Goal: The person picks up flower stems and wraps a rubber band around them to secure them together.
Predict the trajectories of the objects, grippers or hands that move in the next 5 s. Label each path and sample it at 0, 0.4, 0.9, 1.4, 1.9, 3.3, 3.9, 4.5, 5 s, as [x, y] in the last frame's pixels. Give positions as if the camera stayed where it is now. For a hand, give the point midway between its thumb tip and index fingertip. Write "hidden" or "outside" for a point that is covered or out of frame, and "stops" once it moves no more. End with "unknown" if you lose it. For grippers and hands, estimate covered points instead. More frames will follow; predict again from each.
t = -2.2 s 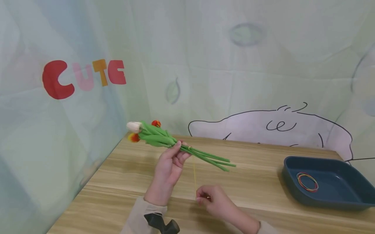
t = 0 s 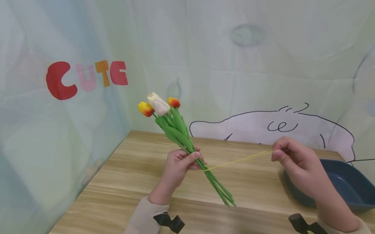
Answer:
bunch of artificial tulips: [185, 143] [189, 147] [184, 145] [180, 143] [173, 142] [180, 140] [184, 143] [186, 147] [177, 144]
yellow rubber band: [236, 162] [231, 163] [213, 164] [200, 163] [198, 168] [218, 168] [222, 167] [211, 172] [204, 163]
left hand: [194, 153] [194, 156] [188, 149] [183, 147] [178, 144] [189, 151] [192, 152] [189, 151] [184, 146]
right hand: [265, 153] [252, 151] [221, 163] [204, 178] [194, 186] [232, 166] [236, 156] [214, 171] [198, 182]

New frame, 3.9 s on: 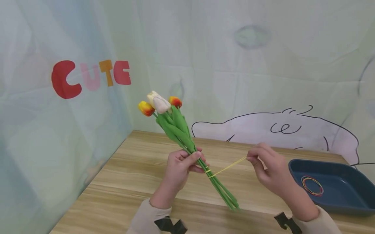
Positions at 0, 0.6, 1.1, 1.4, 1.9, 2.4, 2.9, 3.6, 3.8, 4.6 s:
bunch of artificial tulips: [187, 143] [189, 148] [181, 144] [177, 143] [176, 141] [183, 140] [187, 143] [189, 148] [185, 148] [179, 144]
yellow rubber band: [226, 168] [214, 173] [207, 164] [207, 171] [209, 171] [217, 175] [219, 178] [215, 175] [215, 170] [214, 169]
left hand: [196, 153] [193, 151] [187, 146] [185, 145] [190, 148] [196, 151] [194, 150] [190, 149] [188, 148] [195, 152]
right hand: [240, 158] [217, 172] [201, 182] [196, 189] [202, 189] [222, 182] [232, 184] [223, 192] [217, 190] [212, 183]

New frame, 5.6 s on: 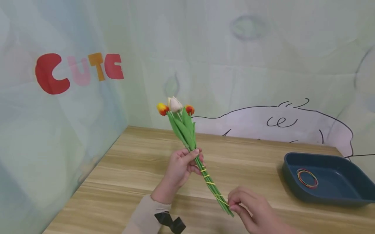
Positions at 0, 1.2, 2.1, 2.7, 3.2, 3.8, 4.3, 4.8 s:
bunch of artificial tulips: [192, 147] [194, 154] [195, 154] [198, 152] [201, 150] [202, 151] [206, 157] [205, 162]
yellow rubber band: [212, 185] [215, 182] [217, 181] [219, 188] [218, 189] [213, 187] [209, 190] [204, 192]
left hand: [193, 151] [194, 153] [194, 153] [200, 155] [203, 155] [204, 157] [205, 162] [203, 166]
right hand: [221, 205] [226, 202] [231, 195] [223, 192] [220, 195] [212, 198] [225, 191] [265, 171]

